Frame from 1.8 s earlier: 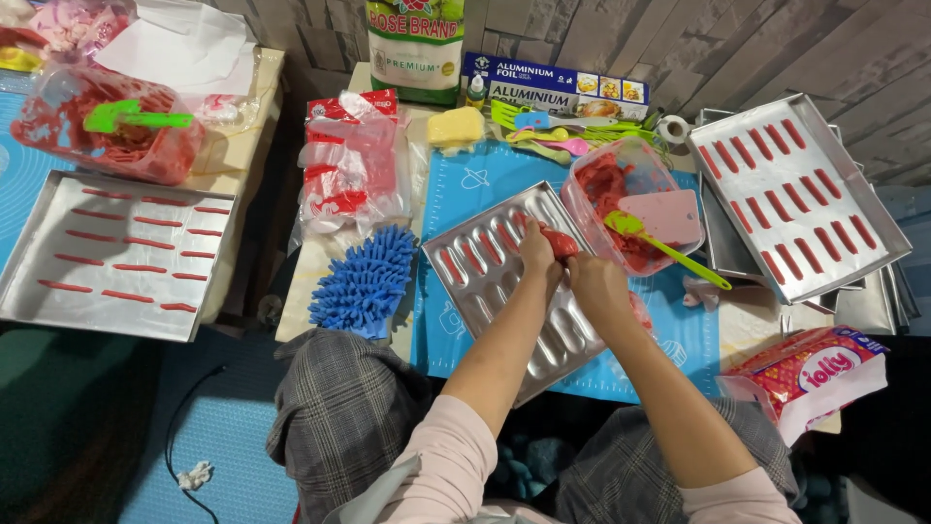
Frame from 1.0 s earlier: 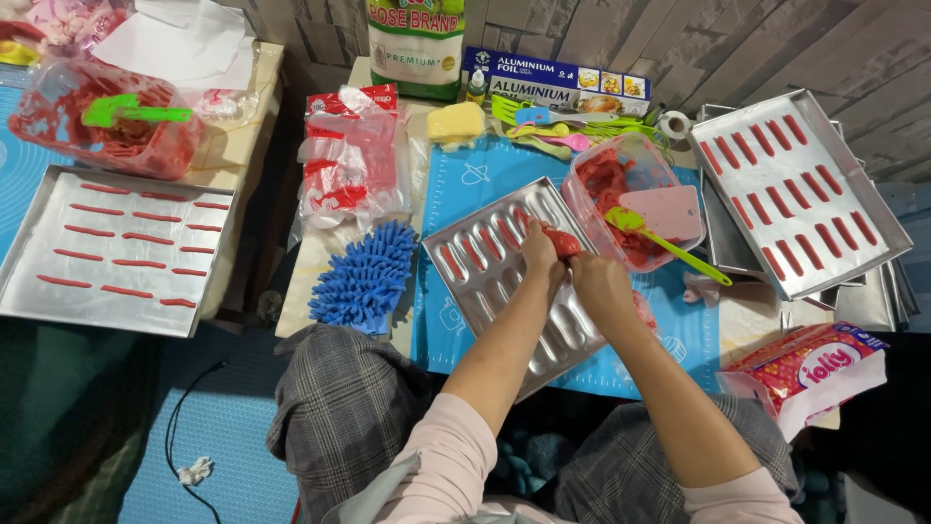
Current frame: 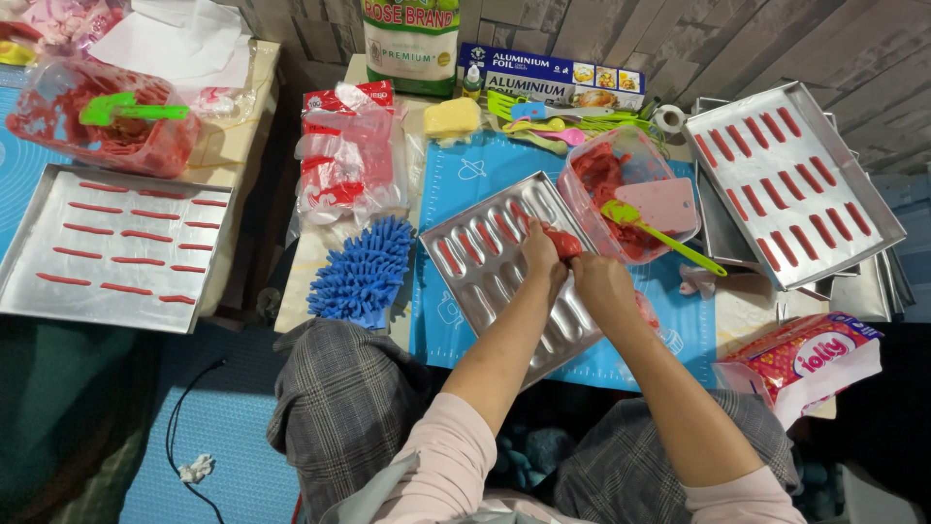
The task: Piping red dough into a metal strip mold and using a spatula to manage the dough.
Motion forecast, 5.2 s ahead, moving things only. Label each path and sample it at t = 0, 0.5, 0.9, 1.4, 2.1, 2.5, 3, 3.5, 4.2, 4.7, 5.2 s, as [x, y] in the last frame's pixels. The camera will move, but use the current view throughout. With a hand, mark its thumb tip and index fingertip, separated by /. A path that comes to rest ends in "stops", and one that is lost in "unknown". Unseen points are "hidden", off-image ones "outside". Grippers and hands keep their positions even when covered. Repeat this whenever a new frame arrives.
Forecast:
piping bag of red dough: [563, 243] [566, 248] [570, 253] [572, 256] [573, 255] [580, 243] [571, 226] [568, 221] [569, 224] [573, 226] [574, 229]
left hand: [532, 214]/[550, 225] [538, 220]/[554, 229] [543, 224]/[557, 234] [543, 228]/[557, 238] [544, 225]/[561, 234] [554, 219]/[568, 216] [537, 203]/[549, 207] [534, 206]/[544, 211] [535, 207]/[544, 212] [538, 209]/[547, 215] [540, 214]/[548, 220]
right hand: [572, 259]/[581, 275] [577, 264]/[584, 278] [580, 270]/[590, 283] [582, 272]/[591, 285] [584, 272]/[597, 285] [594, 267]/[609, 282] [581, 242]/[593, 252] [580, 240]/[593, 250] [579, 240]/[593, 249] [582, 244]/[595, 251] [587, 247]/[597, 253]

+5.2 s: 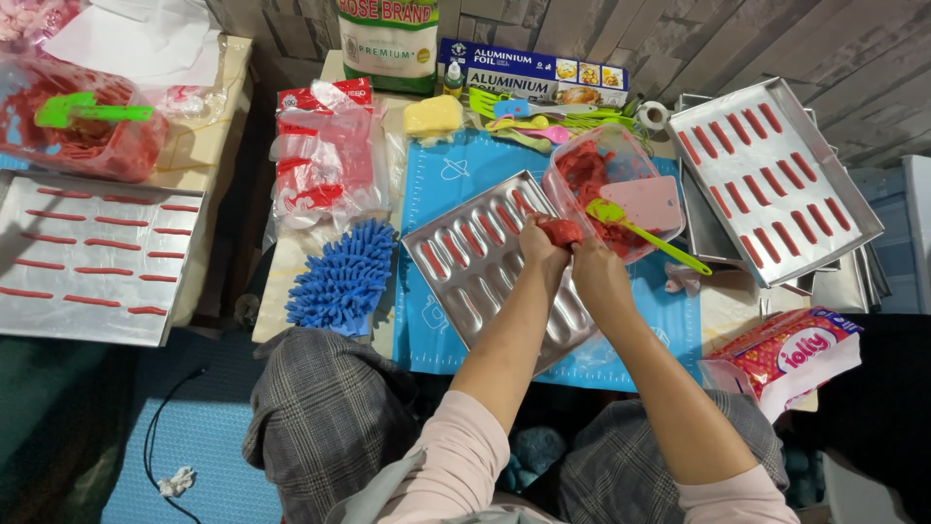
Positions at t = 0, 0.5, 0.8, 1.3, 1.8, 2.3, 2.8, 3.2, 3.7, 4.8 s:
piping bag of red dough: [561, 231] [565, 236] [566, 238] [567, 240] [567, 240] [569, 253] [544, 301] [462, 319] [465, 328] [458, 321]
left hand: [527, 216]/[535, 222] [530, 219]/[537, 226] [531, 221]/[537, 228] [533, 225]/[538, 230] [537, 226]/[544, 228] [584, 237]/[572, 245] [566, 293]/[555, 280] [481, 342]/[477, 326] [481, 348]/[475, 350] [473, 345]/[468, 343]
right hand: [575, 249]/[585, 255] [575, 251]/[587, 263] [577, 255]/[589, 268] [580, 256]/[591, 266] [581, 256]/[594, 265] [589, 273]/[598, 279] [684, 258]/[703, 245] [666, 240]/[671, 229] [686, 239]/[694, 241] [694, 261]/[691, 266]

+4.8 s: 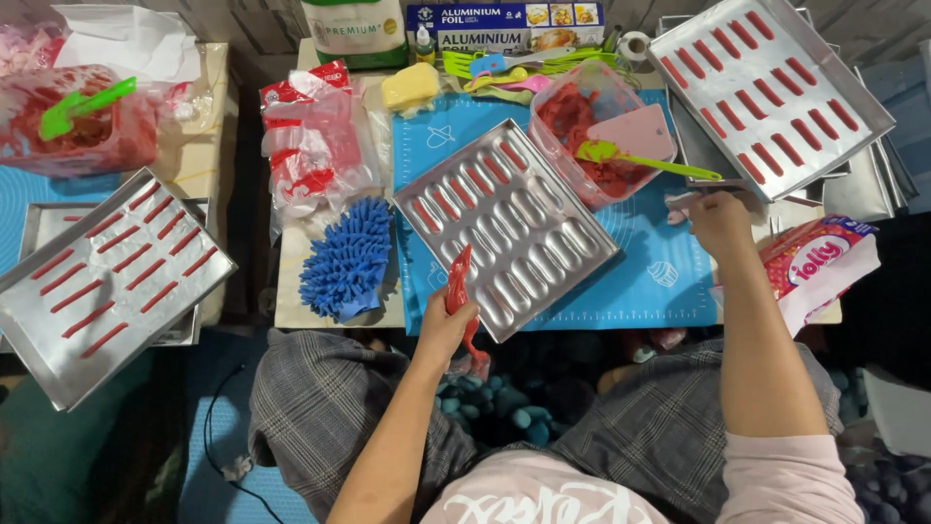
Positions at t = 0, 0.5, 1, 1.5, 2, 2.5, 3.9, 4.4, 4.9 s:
piping bag of red dough: [458, 290] [447, 286] [449, 287] [455, 286] [460, 286] [463, 285] [481, 259] [470, 234] [456, 220]
crumpled stained tissue: [681, 208] [683, 209] [676, 213] [709, 229] [716, 210] [710, 215] [746, 227] stops
left hand: [475, 311]/[471, 310] [468, 312]/[457, 289] [472, 310]/[464, 293] [472, 309]/[467, 277] [477, 307]/[476, 279] [478, 309]/[473, 277] [538, 234]/[529, 206] [502, 229]/[526, 264] [491, 218]/[507, 250]
right hand: [698, 199]/[696, 205] [688, 207]/[703, 217] [686, 214]/[683, 218] [724, 241]/[718, 234] [699, 202]/[719, 225] [700, 219]/[707, 225] [528, 275]/[533, 272] [507, 285]/[515, 303] [505, 281]/[514, 301]

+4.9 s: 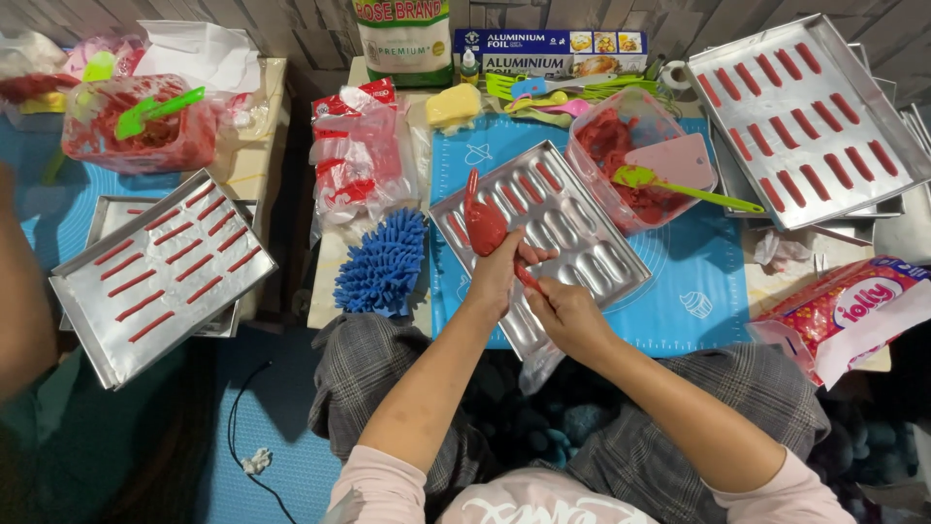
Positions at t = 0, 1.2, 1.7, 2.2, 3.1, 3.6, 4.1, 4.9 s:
piping bag of red dough: [487, 229] [477, 222] [471, 224] [524, 249] [522, 256] [514, 265] [523, 279] [514, 292]
left hand: [522, 229]/[535, 260] [509, 225]/[534, 262] [495, 217]/[485, 209] [551, 254]/[544, 237] [560, 255]/[554, 273] [531, 250]/[529, 252] [553, 273]/[544, 272] [534, 277]/[537, 292]
right hand: [531, 291]/[538, 311] [553, 299]/[569, 333] [555, 308]/[570, 334] [547, 284]/[546, 305] [544, 294]/[540, 311] [554, 289]/[530, 328] [536, 300]/[540, 320] [518, 302]/[529, 321]

